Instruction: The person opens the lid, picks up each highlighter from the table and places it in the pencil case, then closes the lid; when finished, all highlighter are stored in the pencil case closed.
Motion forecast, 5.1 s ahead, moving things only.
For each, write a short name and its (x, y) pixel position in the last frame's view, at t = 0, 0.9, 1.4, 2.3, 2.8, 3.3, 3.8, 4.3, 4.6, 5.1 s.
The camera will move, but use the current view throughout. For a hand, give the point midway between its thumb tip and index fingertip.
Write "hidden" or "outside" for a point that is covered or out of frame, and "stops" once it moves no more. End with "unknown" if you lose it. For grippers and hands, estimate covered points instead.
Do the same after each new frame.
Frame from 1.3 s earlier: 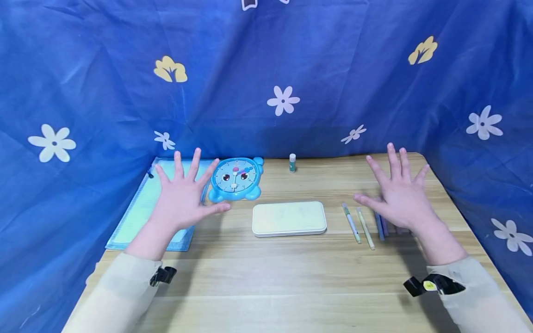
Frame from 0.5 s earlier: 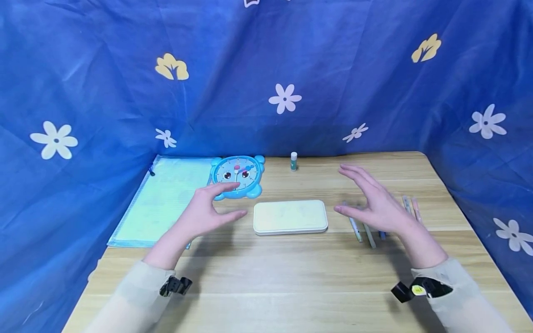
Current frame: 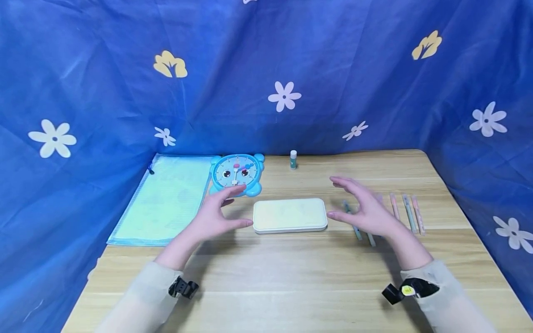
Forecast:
white pencil case: (290, 216) (290, 215) (289, 215) (288, 214) (287, 213) (289, 214) (289, 211) (290, 207) (289, 204) (290, 202)
left hand: (235, 204) (247, 215) stops
right hand: (316, 197) (291, 209) (282, 214) (276, 215) (280, 210) (291, 203) (302, 194) (301, 181) (300, 174) (299, 170)

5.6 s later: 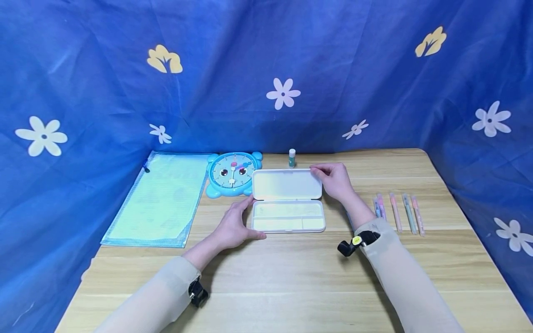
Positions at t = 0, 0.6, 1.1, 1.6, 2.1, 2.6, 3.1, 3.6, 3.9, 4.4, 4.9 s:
right hand: (297, 169) (298, 169) (298, 169) (298, 169) (298, 169) (305, 167) (323, 174) (336, 191) (339, 205) (336, 215) (334, 215)

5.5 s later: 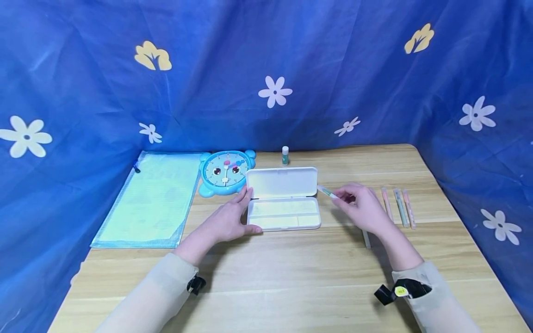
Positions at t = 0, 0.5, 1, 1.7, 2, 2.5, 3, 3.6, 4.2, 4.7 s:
green highlighter: (335, 197) (310, 193) (284, 198) (271, 211) stops
yellow highlighter: (366, 239) (366, 239) (366, 239) (366, 239) (366, 239) (366, 239) (366, 239) (362, 226) (362, 224) (356, 208)
right hand: (319, 199) (291, 194) (266, 201) (254, 211) (255, 209) (287, 190) (327, 190) (347, 214) (347, 220) (343, 208)

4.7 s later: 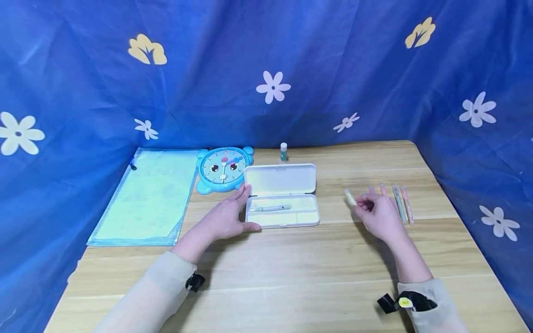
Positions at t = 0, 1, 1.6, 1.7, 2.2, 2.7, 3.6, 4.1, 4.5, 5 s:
yellow highlighter: (356, 205) (310, 188) (271, 197) (268, 196) (264, 205) (271, 206) stops
blue highlighter: (362, 209) (362, 209) (362, 209) (362, 209) (362, 209) (362, 209) (362, 209) (370, 212) (373, 214) (369, 212)
right hand: (342, 205) (293, 189) (255, 199) (253, 200) (250, 207) (263, 201) (347, 196) (362, 219) stops

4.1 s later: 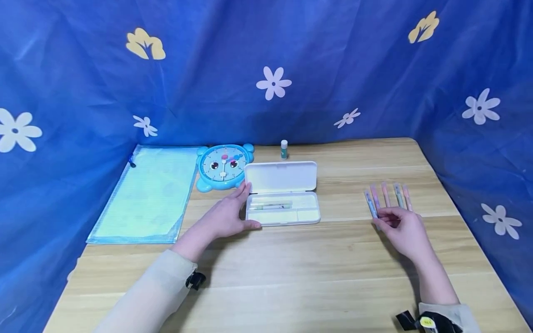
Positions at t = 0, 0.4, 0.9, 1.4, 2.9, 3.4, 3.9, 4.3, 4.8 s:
blue highlighter: (373, 211) (375, 212) (371, 210) (369, 194) (291, 180) (276, 196) (273, 200) stops
right hand: (363, 217) (363, 221) (362, 220) (361, 202) (286, 184) (270, 197) (265, 201) stops

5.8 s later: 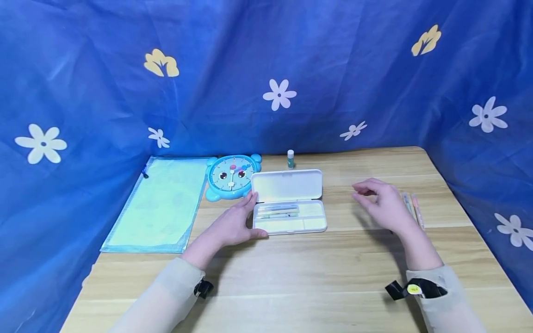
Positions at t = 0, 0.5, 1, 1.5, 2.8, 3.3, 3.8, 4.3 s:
pink-purple highlighter: (384, 214) (384, 214) (384, 214) (385, 216) (355, 189) (317, 188) (283, 201) (277, 204)
right hand: (340, 192) (368, 205) (374, 219) (374, 222) (346, 194) (310, 192) (277, 202) (271, 206)

